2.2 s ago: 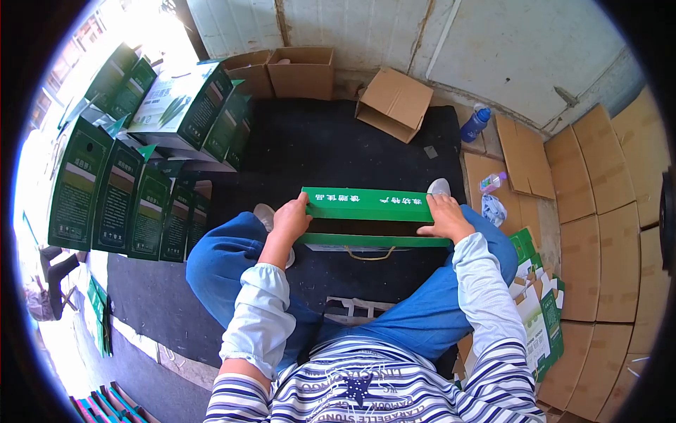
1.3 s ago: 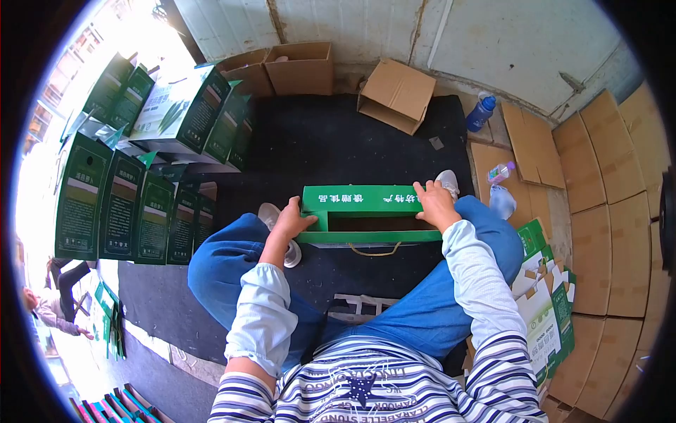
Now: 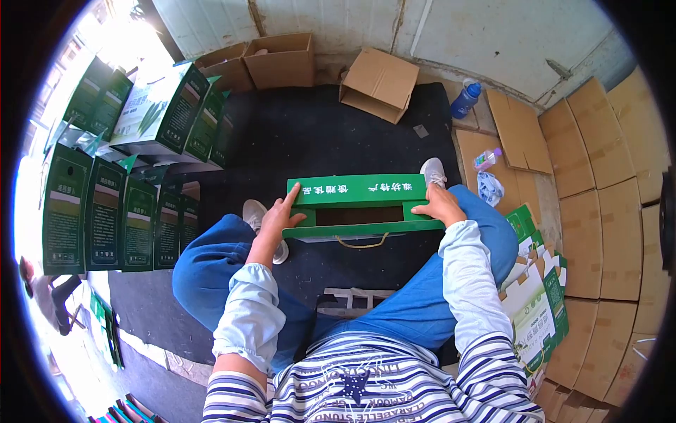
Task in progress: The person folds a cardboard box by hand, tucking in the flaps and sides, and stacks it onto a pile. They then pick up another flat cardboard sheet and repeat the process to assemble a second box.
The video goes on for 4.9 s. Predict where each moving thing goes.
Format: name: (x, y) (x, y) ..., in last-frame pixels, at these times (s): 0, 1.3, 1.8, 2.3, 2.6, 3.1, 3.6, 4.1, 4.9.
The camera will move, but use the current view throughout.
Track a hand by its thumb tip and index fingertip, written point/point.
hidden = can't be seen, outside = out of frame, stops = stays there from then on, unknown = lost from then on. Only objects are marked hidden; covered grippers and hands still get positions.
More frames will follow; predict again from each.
green and white gift box with rope handle: (362, 207) (352, 218) (348, 231) (348, 199) (285, 118) (150, 90) (148, 93) (146, 91) (145, 86)
left hand: (301, 218)/(296, 182) (300, 211)/(286, 206) (301, 223)/(282, 217) (302, 222)/(290, 214) (235, 153)/(211, 131) (188, 105)/(156, 92) (197, 92)/(177, 73) (197, 87)/(187, 64) (204, 75)/(199, 57)
right hand: (415, 211)/(428, 194) (423, 183)/(417, 195) (399, 221)/(404, 223) (404, 217)/(401, 217) (371, 160)/(368, 150) (197, 93)/(212, 75) (198, 90)/(209, 73) (193, 84)/(206, 70) (192, 71)/(203, 57)

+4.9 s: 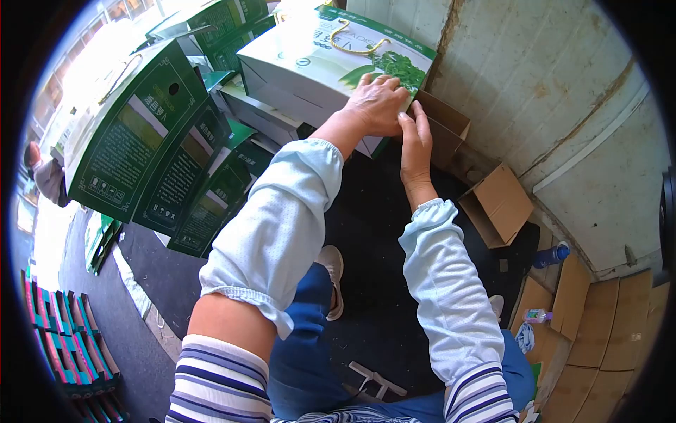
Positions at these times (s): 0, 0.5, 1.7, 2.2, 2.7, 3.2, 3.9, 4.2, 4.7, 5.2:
green and white gift box with rope handle: (333, 76) (295, 62) (304, 54) stops
flat green and white cardboard box blank: outside outside outside outside outside outside outside (601, 410) (600, 334) (481, 393)
left hand: (402, 123)/(405, 94) (308, 79)/(299, 55) (405, 341)/(401, 325) (401, 334)/(393, 320) (417, 336)/(414, 317) (420, 346)/(419, 326) (428, 352)/(431, 330) (423, 348)/(423, 328) (458, 343)/(462, 317) (462, 328)/(447, 287)
right hand: (400, 112)/(411, 99) (383, 151)/(392, 123) (540, 388)/(539, 388) outside outside outside outside unknown

